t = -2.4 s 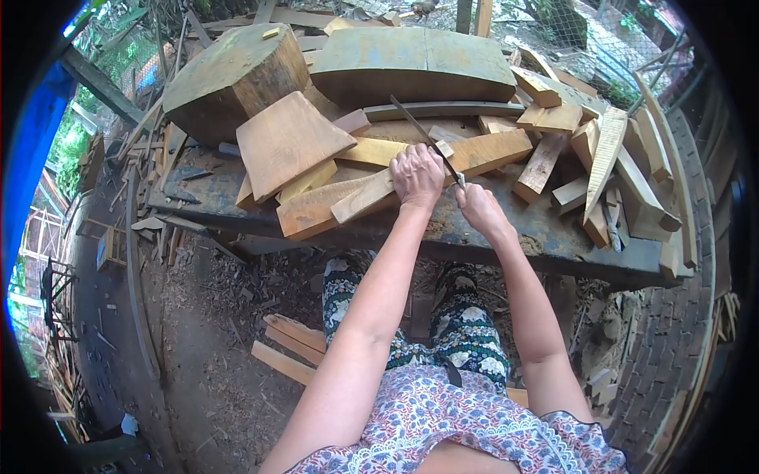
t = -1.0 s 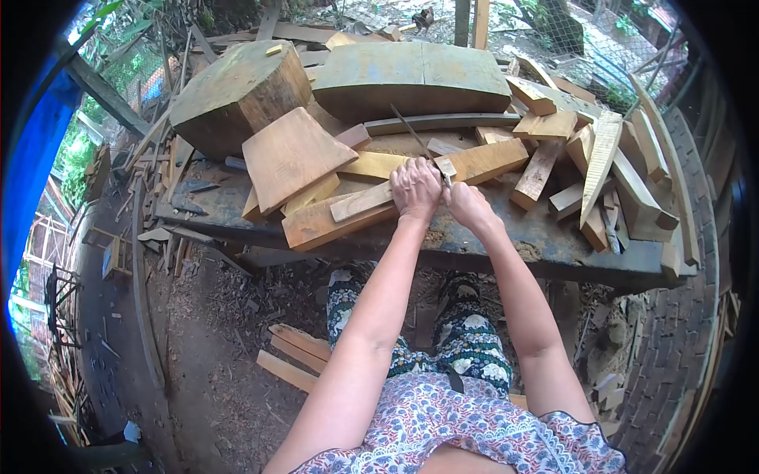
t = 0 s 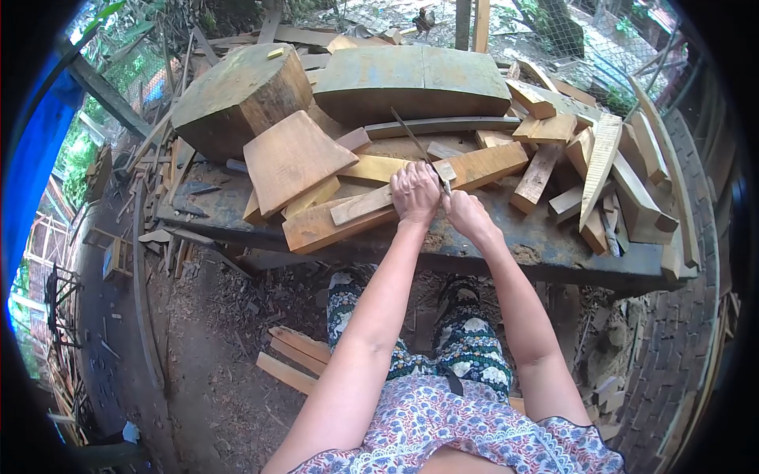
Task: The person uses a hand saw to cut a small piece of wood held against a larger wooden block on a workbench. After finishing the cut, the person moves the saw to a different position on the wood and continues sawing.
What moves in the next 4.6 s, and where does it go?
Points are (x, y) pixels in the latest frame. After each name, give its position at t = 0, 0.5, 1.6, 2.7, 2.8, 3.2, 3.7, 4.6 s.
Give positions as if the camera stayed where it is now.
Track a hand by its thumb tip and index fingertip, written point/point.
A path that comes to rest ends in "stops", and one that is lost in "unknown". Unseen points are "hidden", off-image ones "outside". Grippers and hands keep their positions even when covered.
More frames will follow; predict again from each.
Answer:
thin hand saw blade: (425, 153) (424, 153) (430, 148) (439, 144) (439, 145) (436, 147) (436, 146) (429, 148)

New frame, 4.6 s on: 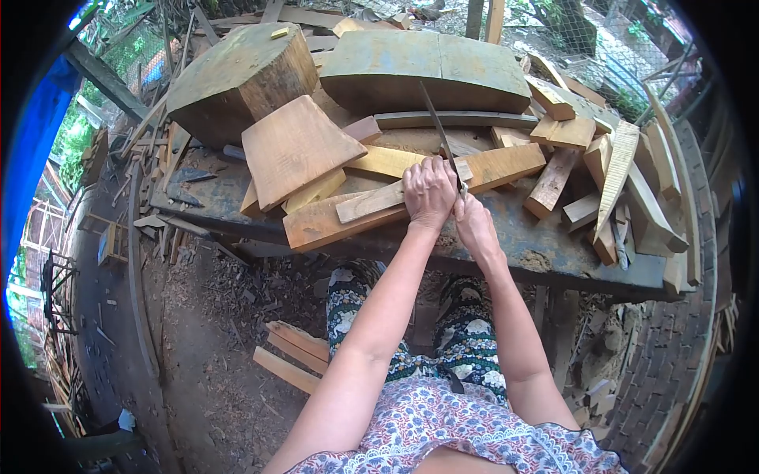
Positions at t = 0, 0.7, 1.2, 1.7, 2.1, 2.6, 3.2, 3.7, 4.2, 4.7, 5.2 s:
thin hand saw blade: (446, 145) (443, 146) (442, 148) (442, 149) (442, 149) (443, 151) (445, 154) stops
right hand: (458, 198)/(459, 207) (458, 198)/(462, 207) (460, 196)/(465, 214) (462, 198)/(467, 211) (460, 196)/(466, 210) (462, 201)/(468, 213) (462, 204)/(468, 214) (467, 213)/(472, 225) stops

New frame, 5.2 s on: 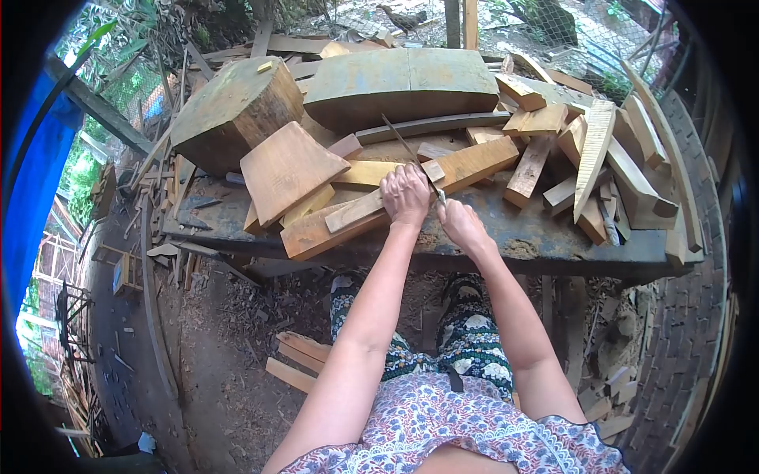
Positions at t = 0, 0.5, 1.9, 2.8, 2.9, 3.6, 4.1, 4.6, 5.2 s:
thin hand saw blade: (419, 164) (414, 157) (418, 154) (419, 152) (419, 152) (420, 151) (428, 151) (418, 153) (413, 151)
right hand: (441, 208)/(448, 216) (436, 201)/(444, 210) (435, 202)/(439, 209) (434, 199)/(436, 209) (433, 199)/(434, 210) (434, 200)/(434, 218) (431, 201)/(430, 212) (434, 199)/(439, 207) (432, 193)/(437, 206)

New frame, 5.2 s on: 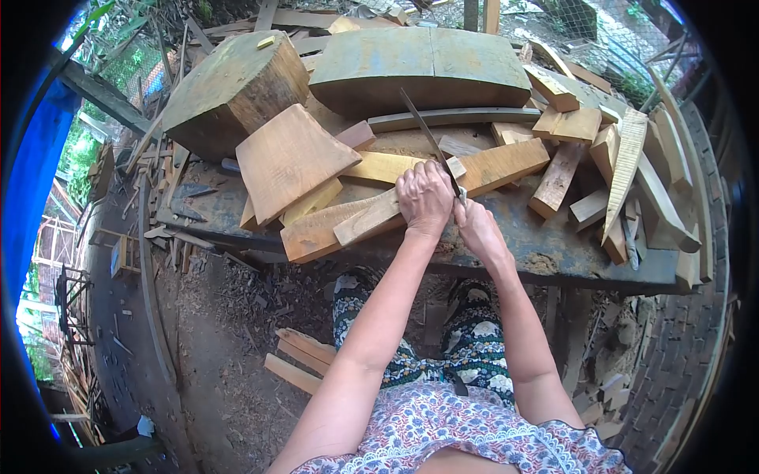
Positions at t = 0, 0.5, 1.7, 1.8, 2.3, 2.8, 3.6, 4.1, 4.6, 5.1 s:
thin hand saw blade: (436, 149) (438, 148) (441, 152) (439, 152) (439, 154) (441, 161) (509, 280) (496, 266) (474, 216) (458, 192)
left hand: (439, 168)/(432, 170) (438, 169)/(432, 172) (439, 170)/(432, 172) (441, 169)/(434, 172) (438, 169)/(432, 172) (438, 168)/(431, 173) (441, 204)/(430, 180) (442, 202)/(440, 188) (442, 180)/(421, 170) (441, 178)/(420, 171)
right hand: (456, 200)/(459, 213) (456, 202)/(459, 210) (459, 207)/(464, 220) (456, 205)/(461, 214) (457, 208)/(463, 217) (461, 214)/(465, 225) (506, 293)/(506, 283) (494, 279)/(496, 269) (492, 279)/(497, 272) (476, 245)/(482, 247)

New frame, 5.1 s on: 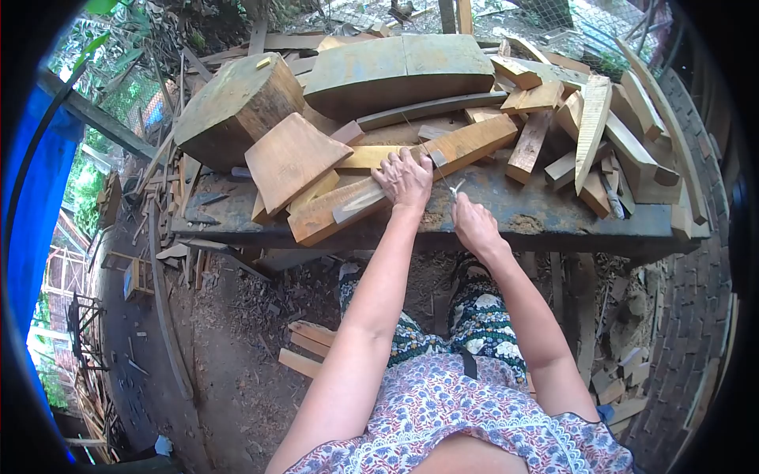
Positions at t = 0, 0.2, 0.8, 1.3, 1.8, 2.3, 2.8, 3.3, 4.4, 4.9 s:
thin hand saw blade: (434, 162) (454, 192) (441, 168) (439, 163) (433, 154) (430, 151) (428, 150) (427, 147) stops
right hand: (456, 205)/(463, 208) (478, 236)/(483, 237) (466, 211)/(472, 210) (462, 203)/(466, 203) (457, 196)/(462, 196) (453, 192)/(459, 193) (454, 191)/(458, 192) (450, 186)/(455, 187) stops

